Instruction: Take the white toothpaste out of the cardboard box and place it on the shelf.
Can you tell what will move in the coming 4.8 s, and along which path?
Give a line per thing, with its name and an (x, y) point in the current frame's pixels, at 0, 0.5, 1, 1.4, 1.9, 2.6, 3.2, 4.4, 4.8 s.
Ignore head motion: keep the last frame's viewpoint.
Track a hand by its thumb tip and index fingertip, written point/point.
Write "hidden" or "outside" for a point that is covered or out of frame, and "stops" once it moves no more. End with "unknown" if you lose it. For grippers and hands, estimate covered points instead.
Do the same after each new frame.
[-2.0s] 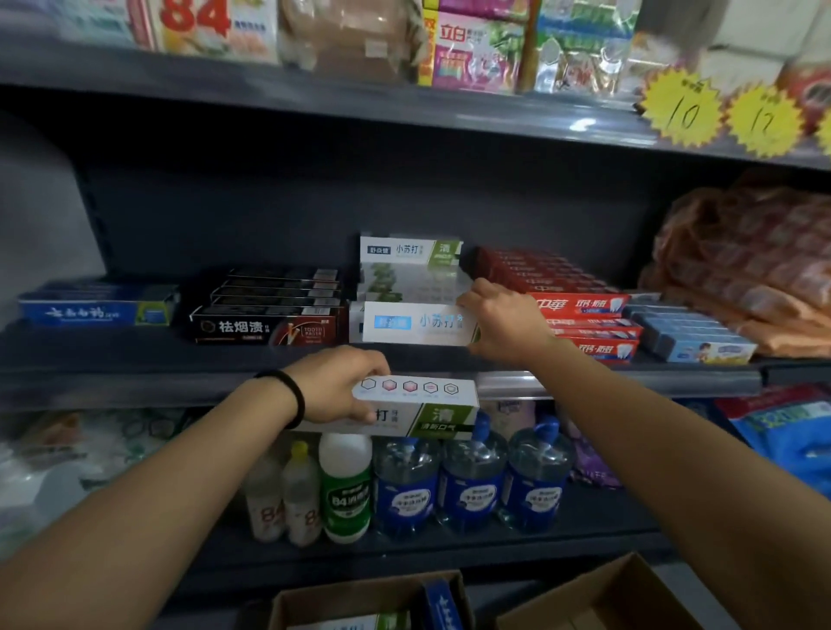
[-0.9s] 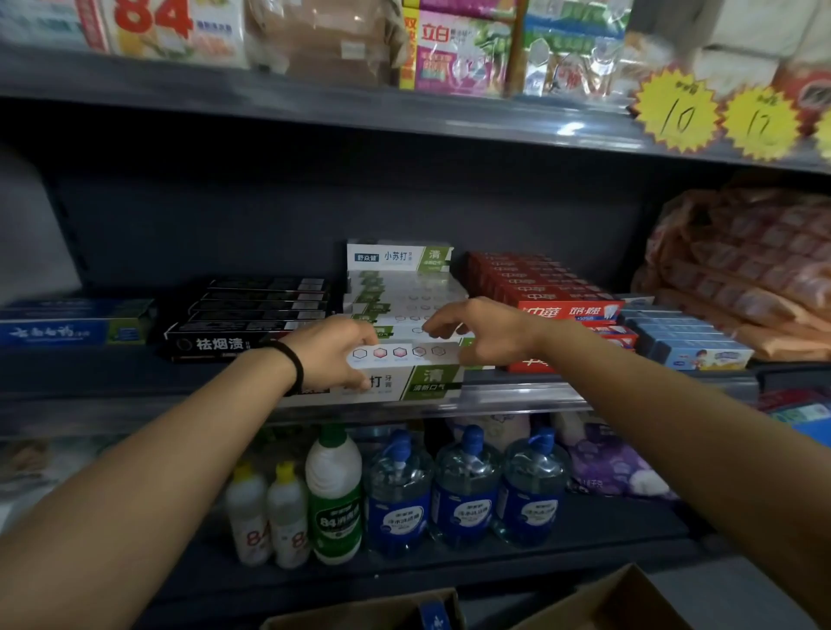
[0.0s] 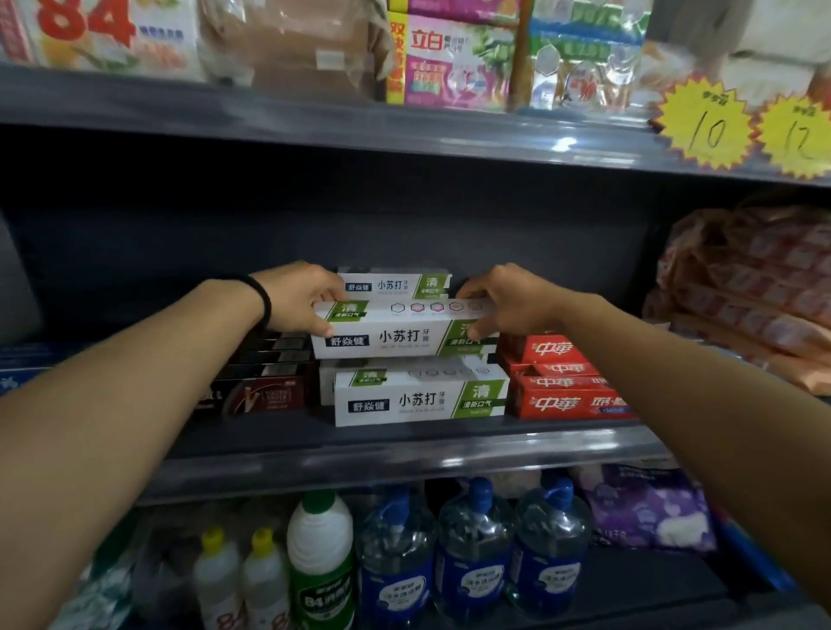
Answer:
white and green toothpaste box: (403, 329) (402, 296) (397, 294) stops
left hand: (335, 333)/(347, 305) (355, 292)/(362, 282) (350, 289)/(346, 285) (351, 288)/(347, 283) (358, 293)/(351, 289) (380, 439)/(378, 389) outside outside outside
right hand: (466, 332)/(454, 303) (451, 296)/(443, 275) (440, 294)/(436, 281) (440, 292)/(436, 279) (438, 297)/(436, 278) (437, 408)/(429, 344) outside outside outside

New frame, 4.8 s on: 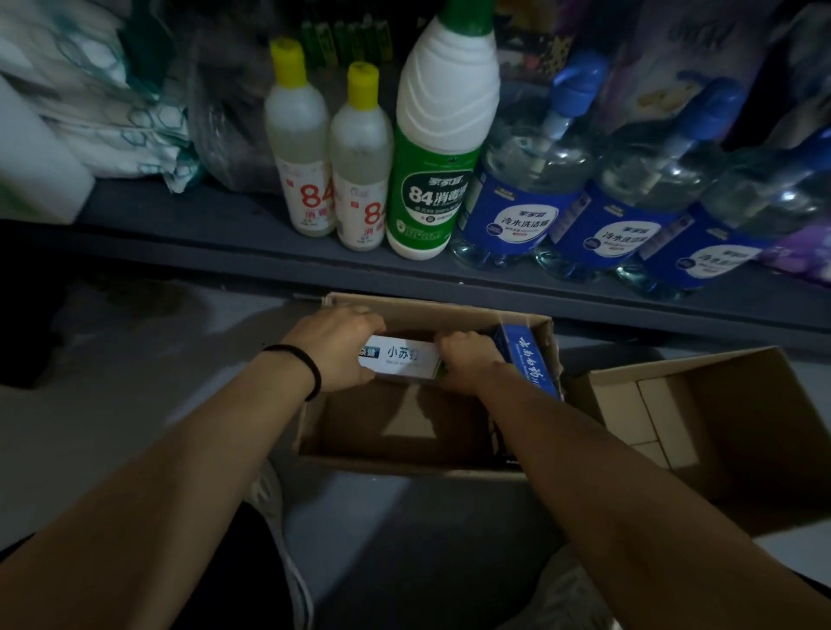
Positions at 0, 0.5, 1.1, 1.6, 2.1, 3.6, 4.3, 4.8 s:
white and green toothpaste box: (400, 356) (460, 316) hidden hidden hidden outside outside outside
left hand: (376, 369)/(385, 331) (406, 338)/(419, 257) unknown
right hand: (432, 375)/(436, 346) (518, 337)/(519, 285) outside unknown

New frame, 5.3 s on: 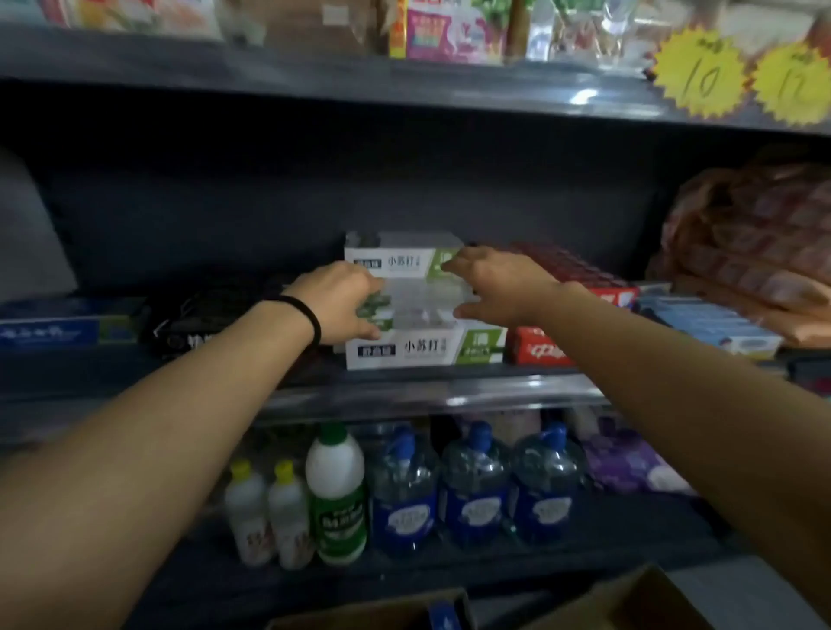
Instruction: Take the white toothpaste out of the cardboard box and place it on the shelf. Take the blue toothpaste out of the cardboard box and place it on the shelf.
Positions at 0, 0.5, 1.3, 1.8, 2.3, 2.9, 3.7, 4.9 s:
blue toothpaste box: (444, 617) (444, 617) outside outside (499, 611) (501, 596) (473, 591) outside
left hand: (383, 334)/(378, 297) (432, 619)/(440, 544) outside/(404, 626) outside outside outside outside outside
right hand: (453, 309)/(441, 258) (478, 563)/(459, 496) outside outside outside/(528, 600) (525, 625)/(526, 580) (509, 622)/(512, 566) (106, 379)/(114, 342)

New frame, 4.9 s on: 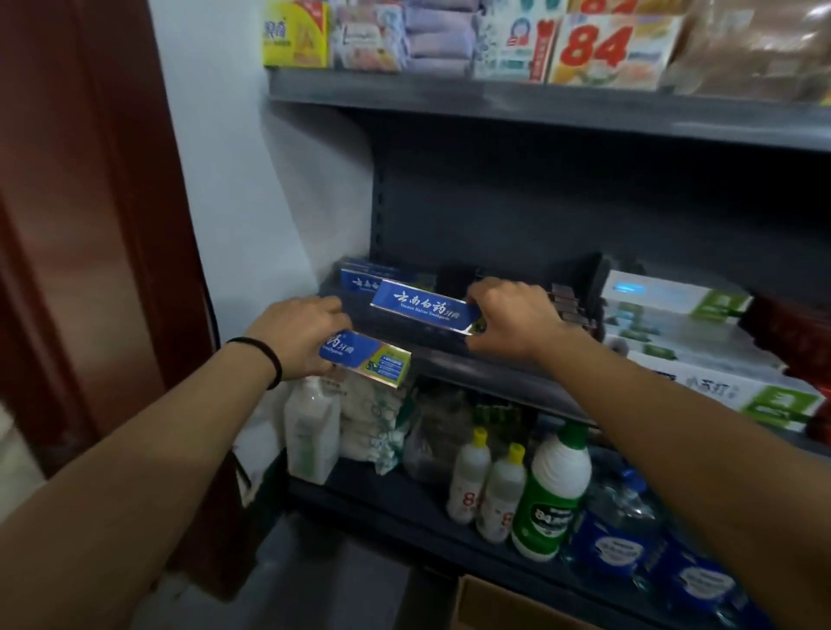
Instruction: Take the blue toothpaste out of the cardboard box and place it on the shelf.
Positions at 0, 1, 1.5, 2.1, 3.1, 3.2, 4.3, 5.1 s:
blue toothpaste box: (431, 308) (371, 295) (368, 294) (372, 287) stops
blue toothpaste box: (356, 353) (331, 327) (333, 326) (352, 313) (369, 295) (367, 295) (359, 302) (363, 303)
left hand: (341, 364)/(351, 333) (328, 333)/(332, 308) (328, 332)/(330, 307) (323, 340)/(329, 305) (327, 284)/(337, 262) (326, 285)/(336, 263) (321, 293)/(329, 274) (516, 413)/(532, 365)
right hand: (469, 335)/(473, 309) (406, 308)/(397, 280) (401, 301)/(395, 282) (396, 319)/(391, 295) (412, 303)/(418, 293) (411, 305)/(418, 295) (402, 313)/(406, 295) (556, 418)/(557, 364)

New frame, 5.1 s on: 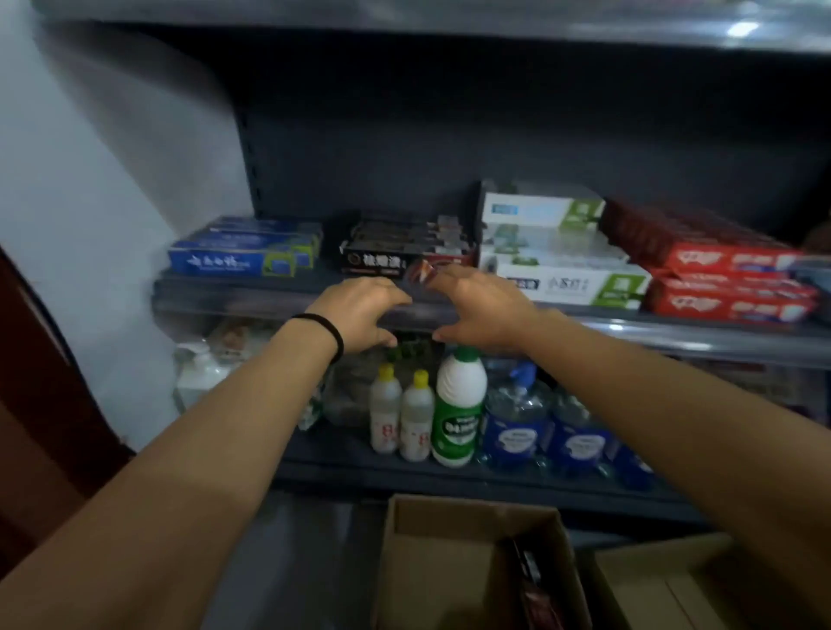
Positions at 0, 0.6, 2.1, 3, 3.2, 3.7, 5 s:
black and red toothpaste box: (534, 585) (534, 585) (542, 583) (416, 411) (400, 360) (404, 270) (404, 276)
left hand: (397, 338)/(409, 291) (522, 530)/(540, 496) (523, 561)/(555, 554) (391, 420)/(414, 377) (378, 365)/(397, 324) (366, 298)/(379, 256) (348, 269)/(363, 240)
right hand: (432, 335)/(430, 285) (570, 502)/(562, 450) (588, 528)/(577, 475) (485, 407)/(473, 352) (468, 359)/(457, 303) (448, 276)/(442, 231) (452, 282)/(459, 263)

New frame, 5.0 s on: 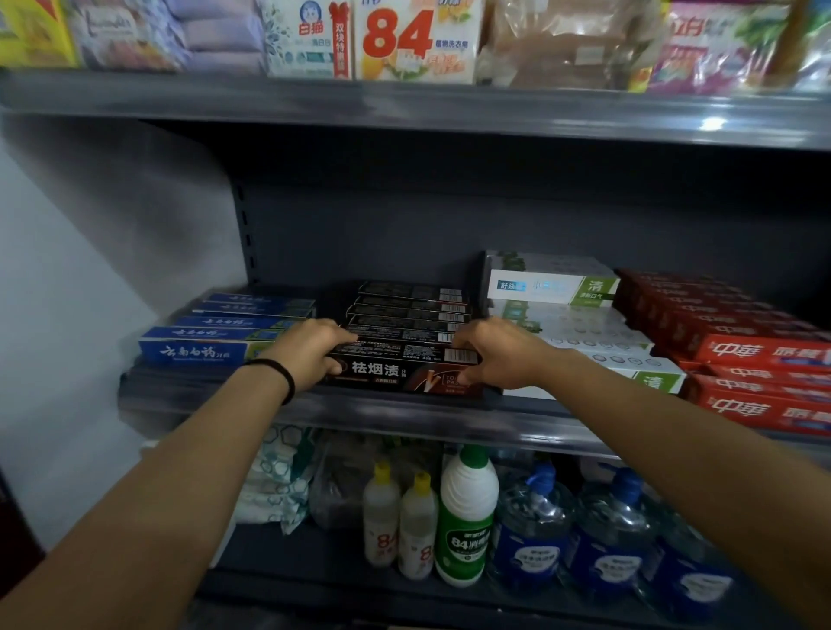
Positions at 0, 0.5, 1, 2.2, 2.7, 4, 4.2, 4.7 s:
blue toothpaste box: (230, 323) (230, 323) (230, 323) (230, 323) (230, 323) (240, 323) (241, 322) (253, 324)
blue toothpaste box: (208, 348) (208, 348) (208, 348) (219, 352) (226, 352) (239, 355) stops
left hand: (339, 363)/(357, 328) (335, 363)/(350, 332) (298, 356)/(309, 319) (170, 336)/(181, 336) (172, 336)/(180, 329) (178, 315)/(190, 313) (178, 309)/(189, 309) (180, 308)/(205, 303)
right hand: (457, 381)/(464, 358) (451, 382)/(447, 349) (406, 363)/(398, 316) (273, 350)/(277, 337) (279, 345)/(287, 343) (300, 339)/(304, 338) (301, 330)/(307, 324) (317, 317)/(307, 313)

